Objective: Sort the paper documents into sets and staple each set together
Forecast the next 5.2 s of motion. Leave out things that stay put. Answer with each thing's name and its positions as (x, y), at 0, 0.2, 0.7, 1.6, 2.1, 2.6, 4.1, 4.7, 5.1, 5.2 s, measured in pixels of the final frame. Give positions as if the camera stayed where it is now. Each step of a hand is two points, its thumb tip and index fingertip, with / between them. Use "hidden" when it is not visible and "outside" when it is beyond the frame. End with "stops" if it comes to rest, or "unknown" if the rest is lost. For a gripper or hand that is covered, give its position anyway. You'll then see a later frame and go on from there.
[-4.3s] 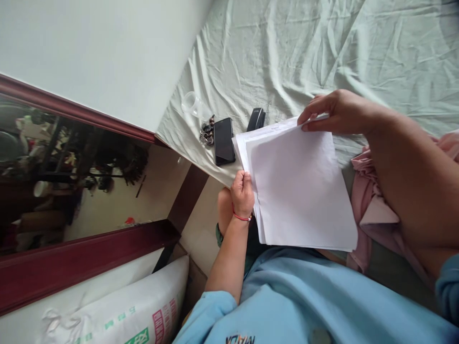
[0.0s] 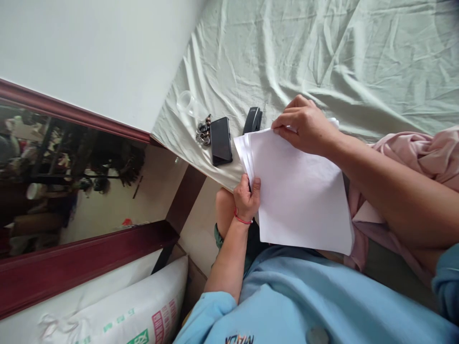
left hand: (258, 178)/(253, 186) (259, 178)/(253, 187) (256, 178)/(255, 186) (254, 179)/(253, 188) (257, 181)/(254, 190) (257, 181)/(255, 191) (257, 181)/(256, 192) (258, 183)/(256, 188) (245, 171)/(240, 158) (249, 167)/(251, 165)
right hand: (276, 128)/(273, 134) (275, 129)/(272, 134) (273, 129)/(270, 134) (268, 135)/(266, 140) (267, 134)/(265, 140) (265, 133)/(264, 140) (263, 142)/(263, 143) (263, 140)/(262, 143) stops

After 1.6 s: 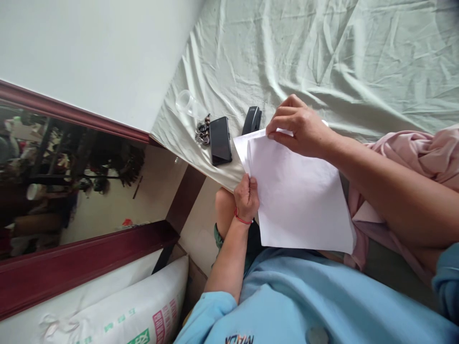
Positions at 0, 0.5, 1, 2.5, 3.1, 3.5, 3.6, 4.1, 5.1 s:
left hand: (254, 178)/(253, 188) (256, 181)/(254, 190) (256, 181)/(255, 191) (257, 181)/(255, 192) (258, 182)/(256, 188) (244, 170)/(239, 158) (249, 167)/(250, 164) (253, 170)/(256, 170) (256, 171)/(258, 170)

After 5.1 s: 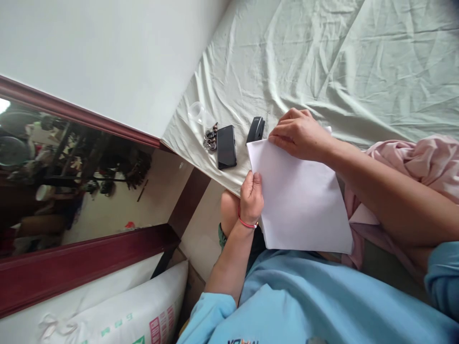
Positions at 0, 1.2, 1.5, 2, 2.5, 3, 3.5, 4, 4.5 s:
stack of white paper documents: (300, 193) (277, 201) (275, 199) (278, 199) (277, 197) (276, 206) (277, 209) (278, 207) (279, 203)
left hand: (259, 173)/(261, 173) (251, 172)/(251, 176) (251, 168)/(249, 175) (252, 165)/(254, 171) (254, 164)/(257, 169) (249, 173)/(246, 184) (249, 175)/(246, 186) (250, 176)/(246, 186) (251, 179)/(249, 188)
right hand: (270, 136)/(270, 142) (285, 148)/(286, 154) (284, 145)/(284, 149) (273, 145)/(248, 135) (267, 146)/(249, 141) (264, 138)/(250, 131) (343, 214)/(324, 203) (367, 239)/(373, 204) (370, 230)/(380, 212)

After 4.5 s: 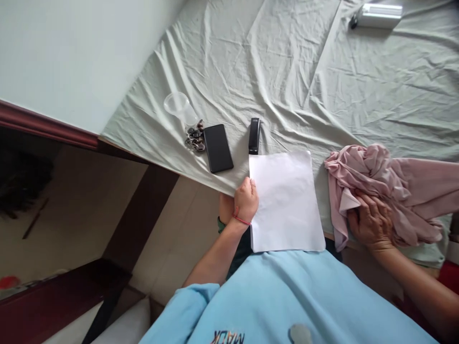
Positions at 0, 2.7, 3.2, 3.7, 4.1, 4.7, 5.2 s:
stack of white paper documents: (285, 201) (287, 191) (287, 191) (287, 191) (287, 198) (287, 203) (287, 202)

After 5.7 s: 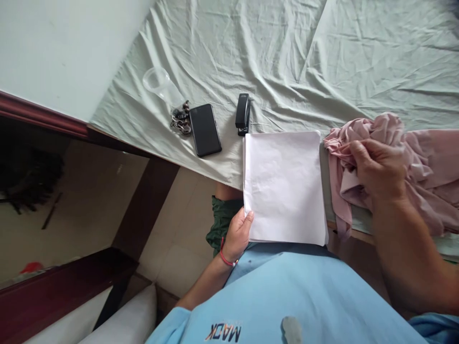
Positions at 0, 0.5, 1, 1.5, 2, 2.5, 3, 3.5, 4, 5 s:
left hand: (255, 210)/(261, 207) (255, 213)/(256, 208) (256, 211)/(258, 214) (228, 195)/(221, 191) (221, 147)/(193, 132) (216, 137)/(191, 123) (215, 136)/(192, 116) (217, 146)/(197, 137) (200, 145)/(190, 138) (192, 145)/(195, 138)
right hand: (352, 139)/(344, 147) (320, 134)/(316, 131) (308, 147)/(311, 139) (313, 148)/(312, 139) stops

